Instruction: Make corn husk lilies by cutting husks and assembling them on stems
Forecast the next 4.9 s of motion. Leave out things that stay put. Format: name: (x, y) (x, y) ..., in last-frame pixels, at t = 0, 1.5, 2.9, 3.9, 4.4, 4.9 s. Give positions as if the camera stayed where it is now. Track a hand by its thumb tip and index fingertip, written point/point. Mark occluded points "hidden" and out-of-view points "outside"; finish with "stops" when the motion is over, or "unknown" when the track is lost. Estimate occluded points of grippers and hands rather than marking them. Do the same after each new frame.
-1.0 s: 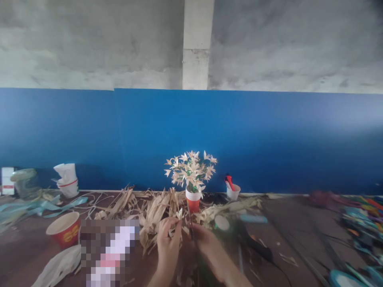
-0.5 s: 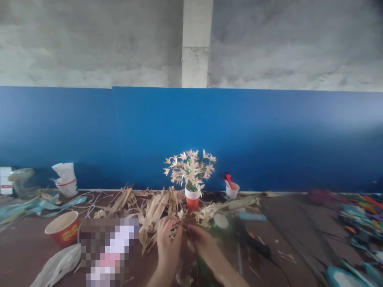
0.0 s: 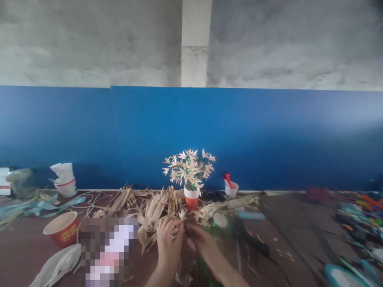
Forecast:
right hand: (185, 241)/(181, 228) (186, 240)/(183, 230) (200, 248)/(195, 243) (207, 251)/(200, 248) (209, 251)/(203, 251) (204, 242)/(203, 237)

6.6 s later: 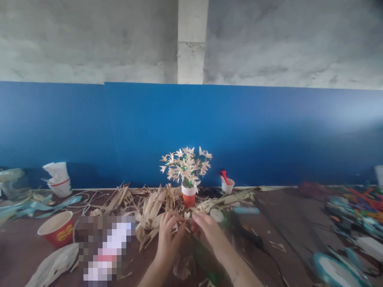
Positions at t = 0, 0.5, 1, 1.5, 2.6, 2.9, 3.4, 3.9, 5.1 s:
small corn husk lily: (187, 216) (185, 217) (188, 218) (190, 223) (187, 219) (185, 216) (182, 212) stops
black hot glue gun: (240, 228) (240, 228) (240, 228) (240, 228) (240, 228) (240, 228) (239, 228) hidden (195, 232)
left hand: (184, 222)/(185, 224) (181, 222)/(184, 225) (186, 224)/(187, 227) (189, 228)/(189, 230) (189, 225)/(187, 228) (185, 220)/(183, 225) (182, 217)/(183, 222) stops
right hand: (192, 215)/(191, 223) (187, 229)/(188, 231) (190, 223)/(192, 229) (190, 225)/(195, 230) (190, 222)/(190, 225) (215, 217)/(213, 218) (250, 243)/(241, 231) unknown

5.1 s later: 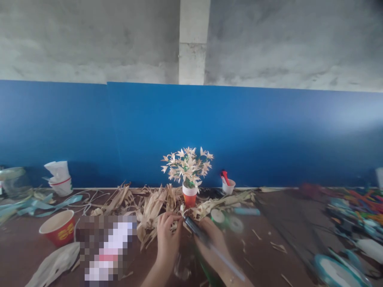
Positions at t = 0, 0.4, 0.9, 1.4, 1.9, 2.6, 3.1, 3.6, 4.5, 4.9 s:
black hot glue gun: (198, 232) (199, 231) (198, 231) (197, 232) (197, 232) (197, 232) (197, 232) (218, 224) (242, 232) (242, 232)
right hand: (198, 234)/(194, 232) (199, 235)/(197, 235) (199, 235)/(199, 237) (200, 238)/(198, 237) (200, 238)/(198, 237) (199, 238)/(197, 237) (199, 236)/(196, 235) (211, 224)/(208, 218) (194, 247)/(189, 252) (195, 262)/(190, 263)

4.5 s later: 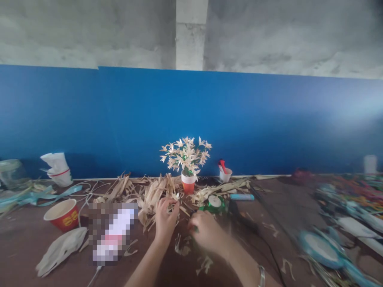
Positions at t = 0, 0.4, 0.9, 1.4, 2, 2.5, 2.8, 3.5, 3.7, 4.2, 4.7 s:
small corn husk lily: (177, 198) (178, 197) (179, 198) (181, 198) (184, 201) (186, 203) (186, 203) (182, 201) (182, 202) (185, 210) (184, 211)
left hand: (176, 203)/(177, 205) (177, 203)/(178, 205) (182, 203)/(182, 206) (181, 205)/(182, 208) (184, 210)/(185, 213) (187, 212)/(186, 215) (189, 210)/(187, 216) (181, 207)/(182, 211) (179, 208)/(181, 212) (181, 213)/(184, 214) (180, 212)/(183, 214)
right hand: (192, 229)/(189, 233) (193, 241)/(190, 242) (188, 205)/(187, 200) (190, 202)/(186, 203) (193, 204)/(186, 206) (194, 205)/(188, 205) (195, 205)/(189, 206) (194, 202)/(188, 199) (191, 191)/(190, 206) (188, 208)/(190, 212) (188, 208)/(190, 214)

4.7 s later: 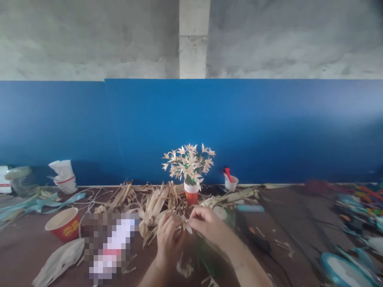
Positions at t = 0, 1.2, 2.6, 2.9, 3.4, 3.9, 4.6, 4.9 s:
small corn husk lily: (186, 225) (185, 224) (186, 216) (191, 215) (194, 217) (193, 217) stops
left hand: (182, 225)/(185, 228) (181, 225)/(184, 226) (184, 221)/(185, 223) (188, 222)/(189, 223) stops
right hand: (190, 221)/(192, 228) (189, 223)/(191, 228) (191, 218)/(192, 220) (195, 216)/(194, 220) (196, 218)/(195, 220) (193, 216)/(192, 218) (195, 214)/(191, 215) (194, 214)/(189, 212)

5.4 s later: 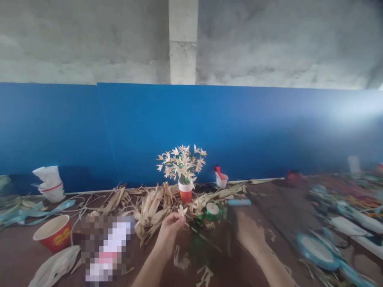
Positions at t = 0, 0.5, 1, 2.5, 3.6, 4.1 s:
small corn husk lily: (183, 211) (179, 209) (182, 210) (181, 210) (163, 202) (157, 198)
black hot glue gun: (235, 221) (200, 222) (196, 225) (196, 225) (216, 219) (225, 225)
left hand: (185, 218)/(181, 222) (182, 215)/(180, 221) (182, 216)/(181, 219) (183, 216)/(181, 220) (169, 208)/(168, 211) (162, 204)/(159, 206)
right hand: (245, 230)/(238, 220) (200, 226)/(199, 225) (195, 229)/(191, 227) (197, 229)/(192, 227) (221, 229)/(218, 227) (235, 238)/(225, 219)

